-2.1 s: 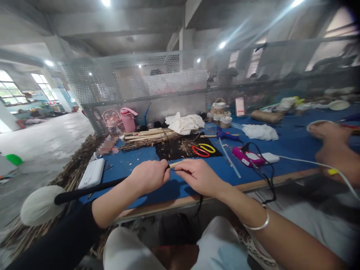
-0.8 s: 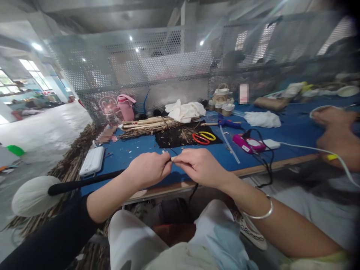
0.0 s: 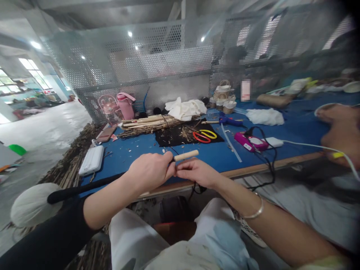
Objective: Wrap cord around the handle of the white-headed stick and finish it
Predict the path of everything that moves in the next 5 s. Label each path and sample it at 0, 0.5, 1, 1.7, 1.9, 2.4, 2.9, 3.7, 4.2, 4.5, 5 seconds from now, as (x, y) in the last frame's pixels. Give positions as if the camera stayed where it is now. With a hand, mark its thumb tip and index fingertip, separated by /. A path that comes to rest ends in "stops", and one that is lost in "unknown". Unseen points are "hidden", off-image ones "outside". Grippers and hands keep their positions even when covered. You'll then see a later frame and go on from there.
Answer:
white-headed stick with black-wrapped handle: (110, 179) (108, 176) (149, 171) (158, 171) (156, 170) (156, 171) (156, 165) (156, 166) (157, 162) stops
black cord: (195, 188) (199, 191) (191, 166) (196, 178) (196, 177) (193, 175) (195, 177) (193, 175) (194, 194) (202, 199) (195, 179)
left hand: (173, 164)/(167, 165) (178, 176)/(172, 174) (175, 178)/(170, 188) (184, 200)/(188, 190) (183, 199)/(187, 193) (190, 207)/(185, 190) (190, 186)/(191, 179) (190, 190)/(189, 182) (190, 177)/(190, 175) (193, 184)/(193, 179) (193, 187)/(194, 179)
right hand: (175, 174)/(176, 178) (181, 165)/(181, 170) (192, 179)/(193, 186) (191, 191)/(189, 196) (190, 191)/(189, 198) (187, 189)/(188, 195) (186, 196)/(184, 204) (192, 179)/(191, 184) (192, 189)/(188, 194) (197, 181)/(197, 190) (195, 177)/(195, 180)

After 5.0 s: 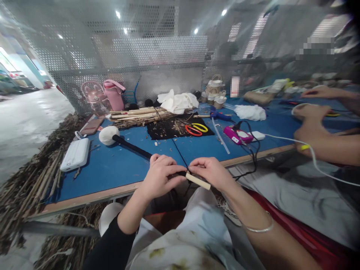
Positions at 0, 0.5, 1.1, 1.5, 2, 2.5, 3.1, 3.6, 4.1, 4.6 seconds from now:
black cord: (188, 170) (189, 197) (190, 191) (189, 188) (182, 167) (187, 196) (187, 192) (184, 187) (185, 188) (187, 198)
right hand: (188, 168)/(188, 171) (188, 189)/(185, 196) (185, 172)/(184, 181) (187, 169)/(188, 174) (180, 182)/(182, 190) (189, 186)/(197, 202) (185, 167)/(185, 173) (183, 191)/(188, 205) (188, 163)/(189, 173) (184, 179)/(185, 183)

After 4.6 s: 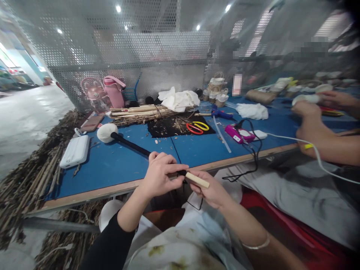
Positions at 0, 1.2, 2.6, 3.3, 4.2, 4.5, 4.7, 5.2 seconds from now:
black cord: (188, 197) (183, 181) (182, 179) (191, 186) (181, 179) (182, 169) (189, 184) (187, 180)
left hand: (183, 176)/(188, 169) (182, 171)/(186, 166) (183, 169)/(187, 163) (183, 172)/(184, 166) (180, 174)/(184, 170) stops
right hand: (185, 177)/(186, 182) (184, 187)/(188, 197) (184, 177)/(179, 178) (187, 162)/(187, 170) (185, 182)/(184, 189) (184, 162)/(181, 167) (187, 162)/(186, 166) (187, 164)/(185, 168)

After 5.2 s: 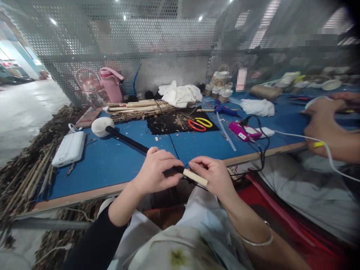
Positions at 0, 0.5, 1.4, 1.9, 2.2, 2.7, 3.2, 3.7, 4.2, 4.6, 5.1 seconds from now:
left hand: (181, 175)/(184, 167) (184, 171)/(189, 165) (185, 173)/(188, 166) (186, 172)/(189, 167) (186, 174)/(188, 169) (186, 174)/(188, 168) (184, 174)/(192, 168) (184, 171)/(188, 167) (185, 173)/(188, 166) (185, 172)/(189, 166) (185, 174)/(188, 169)
right hand: (190, 163)/(188, 167) (189, 186)/(183, 190) (189, 166)/(187, 171) (192, 185)/(190, 194) (193, 179)/(195, 189) (193, 164)/(191, 172) (181, 176)/(189, 190) (189, 185)/(189, 193) (191, 162)/(190, 169) (184, 188)/(181, 196) (190, 173)/(194, 187)

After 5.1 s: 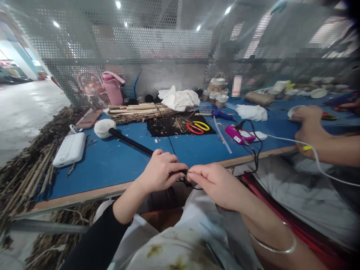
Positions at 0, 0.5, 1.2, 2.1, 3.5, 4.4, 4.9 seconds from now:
black cord: (188, 184) (193, 188) hidden (189, 178) (194, 174) (193, 159) (184, 112)
left hand: (184, 174)/(187, 170) (187, 179)/(189, 173) (189, 168)/(192, 163) (186, 170)/(189, 164) (188, 168)/(190, 161) (193, 174)/(193, 167) unknown
right hand: (189, 174)/(192, 186) (195, 163)/(195, 171) unknown

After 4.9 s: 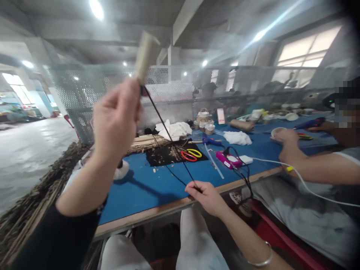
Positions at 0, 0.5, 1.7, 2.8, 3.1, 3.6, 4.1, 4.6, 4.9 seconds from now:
white-headed stick with black-wrapped handle: (125, 124) (9, 181) (100, 174) (103, 177) (105, 175) (111, 176) (107, 175) (110, 176) (110, 176)
black cord: (174, 146) (186, 146) (180, 167) (173, 160) (172, 157) (178, 171) (175, 159) (178, 172) (175, 169)
left hand: (130, 74)/(146, 97) (77, 96)/(88, 111) (155, 156)/(149, 164) (148, 164)/(151, 163) (148, 164)/(149, 163) (155, 169)/(153, 172) (150, 164)/(152, 163) (154, 169)/(152, 172) (154, 170)/(152, 174)
right hand: (188, 188)/(188, 195) (196, 149)/(191, 157) (178, 140)/(172, 140) (154, 169)/(156, 173) (154, 168)/(158, 173) (156, 161)/(156, 165) (155, 167)/(157, 174) (156, 162)/(157, 165) (154, 162)/(154, 165)

